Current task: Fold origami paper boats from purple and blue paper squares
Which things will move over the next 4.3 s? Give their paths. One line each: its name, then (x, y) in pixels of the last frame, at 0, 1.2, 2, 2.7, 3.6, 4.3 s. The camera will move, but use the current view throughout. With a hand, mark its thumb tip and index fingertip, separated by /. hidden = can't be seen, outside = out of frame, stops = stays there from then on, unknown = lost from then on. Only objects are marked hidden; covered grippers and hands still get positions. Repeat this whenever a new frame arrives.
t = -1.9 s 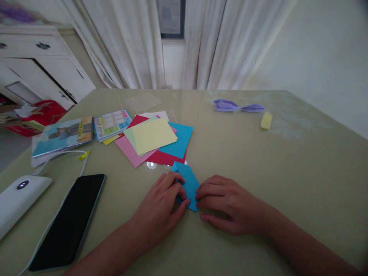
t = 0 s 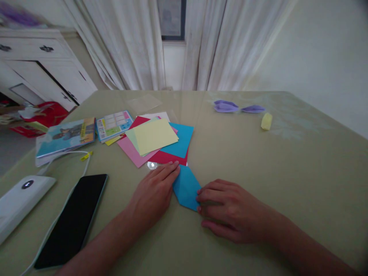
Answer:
folded blue origami paper: (187, 188) (192, 172) (189, 178) (194, 182) (196, 189) (196, 197)
left hand: (168, 179)/(182, 169) (175, 171)/(177, 165) (182, 185)/(179, 169) (183, 185)/(180, 172) (178, 182)/(184, 172) (180, 184)/(182, 175)
right hand: (203, 223)/(203, 220) (213, 160)/(206, 157) (197, 168)/(196, 163) (202, 177)/(204, 173) (198, 175)/(198, 170) (196, 186)/(188, 177)

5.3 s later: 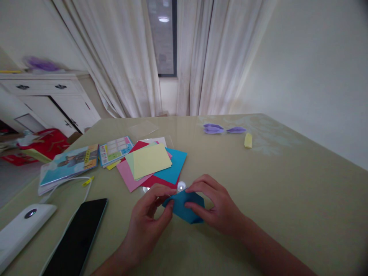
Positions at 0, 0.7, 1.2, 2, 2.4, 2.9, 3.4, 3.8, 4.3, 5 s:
folded blue origami paper: (186, 207) (189, 215) (194, 219) (193, 223) (196, 224) (197, 222) (196, 215) (193, 205) (194, 203) (191, 219)
left hand: (172, 200)/(174, 193) (176, 209)/(183, 201) (179, 213)/(174, 214) (183, 212)/(179, 208) (192, 228)/(185, 219) (186, 222)/(188, 220) (188, 218)/(186, 211) (186, 210)/(180, 197) (185, 210)/(180, 205) (182, 210)/(184, 208)
right hand: (187, 203)/(185, 193) (186, 217)/(190, 208) (188, 208)/(194, 207) (190, 216)/(192, 205) (187, 214)/(192, 209) (186, 216)/(189, 211) (186, 209)/(188, 199) (186, 205)/(188, 198) (188, 205)/(190, 197) (190, 209)/(192, 200)

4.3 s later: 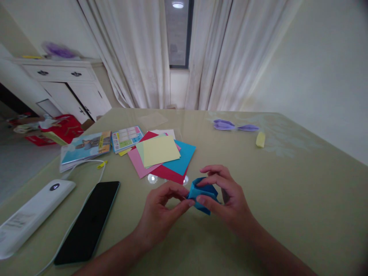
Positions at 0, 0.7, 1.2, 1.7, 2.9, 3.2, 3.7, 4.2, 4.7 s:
folded blue origami paper: (202, 195) (200, 209) (196, 216) (195, 213) (203, 220) (204, 216) (207, 217) (204, 216) (205, 209)
left hand: (193, 200)/(188, 195) (190, 200)/(192, 198) (190, 201)/(192, 199) (186, 196)/(190, 195) (186, 193)/(191, 190) (188, 197)/(190, 191) (192, 198)/(190, 195) (192, 200)/(192, 195) (192, 202)/(194, 198)
right hand: (197, 196)/(199, 189) (199, 199)/(202, 191) (196, 203)/(197, 200) (195, 200)/(197, 199) (196, 197)/(196, 195) (196, 195)/(196, 194) (193, 200)/(195, 197) (194, 199)/(197, 197) (195, 198)/(198, 196)

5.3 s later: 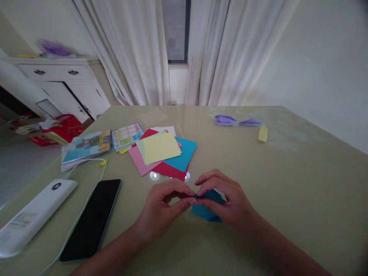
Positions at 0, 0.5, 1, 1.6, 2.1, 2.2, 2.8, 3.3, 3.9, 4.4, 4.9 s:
folded blue origami paper: (208, 207) (207, 207) (209, 212) (209, 211) (210, 209) (210, 210) (209, 215) (209, 223) (207, 223) (208, 223) (199, 217)
right hand: (196, 200)/(199, 196) (201, 197)/(197, 195) (200, 199)/(200, 199) (201, 198)/(201, 200) (201, 199)/(200, 199) (200, 198)/(200, 199) (201, 191)/(204, 193) (200, 194)/(199, 196) (199, 193)/(198, 196) (198, 191)/(196, 194) (198, 187)/(193, 188)

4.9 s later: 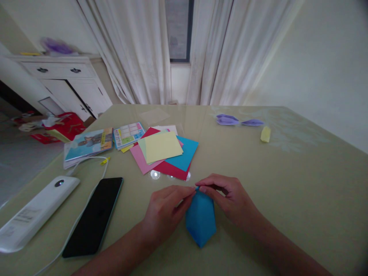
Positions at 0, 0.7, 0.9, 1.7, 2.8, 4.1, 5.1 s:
folded blue origami paper: (201, 217) (196, 226) (199, 216) (204, 217) (190, 178) (194, 184) (199, 178)
left hand: (192, 196)/(197, 193) (195, 192)/(196, 193) (197, 190)/(198, 192) (200, 198)/(199, 196) (175, 169)/(173, 168) (181, 173)/(179, 172) (183, 180)/(181, 169)
right hand: (200, 187)/(195, 187) (199, 191)/(197, 193) (202, 188)/(200, 189) (204, 186)/(205, 192) (201, 186)/(201, 174) (205, 175)/(203, 180) (211, 169)/(211, 174)

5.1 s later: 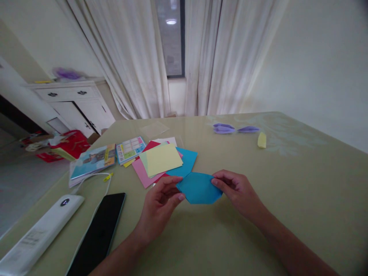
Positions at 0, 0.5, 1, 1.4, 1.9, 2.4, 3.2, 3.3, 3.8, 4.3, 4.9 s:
folded blue origami paper: (199, 189) (203, 193) (201, 191) (203, 190) (202, 187) (202, 186) (201, 187) (201, 187) (198, 190) (191, 192) (192, 221)
left hand: (183, 192)/(181, 181) (189, 199)/(188, 186) (186, 199)/(182, 188) (184, 196)/(183, 190) (182, 191)/(179, 190) (181, 189)/(180, 186) (178, 184)/(176, 178) (178, 184)/(176, 178) (179, 184)/(179, 180) (181, 185)/(179, 187) (192, 209)/(195, 193)
right hand: (210, 179)/(211, 185) (209, 181)/(210, 186) (209, 181)/(210, 186) (210, 180)/(211, 185) (212, 178)/(212, 181) (213, 178)/(213, 180) (213, 179)/(213, 183) (213, 179)/(213, 184) (211, 180)/(209, 183) (209, 186)/(204, 185) (203, 202)/(199, 191)

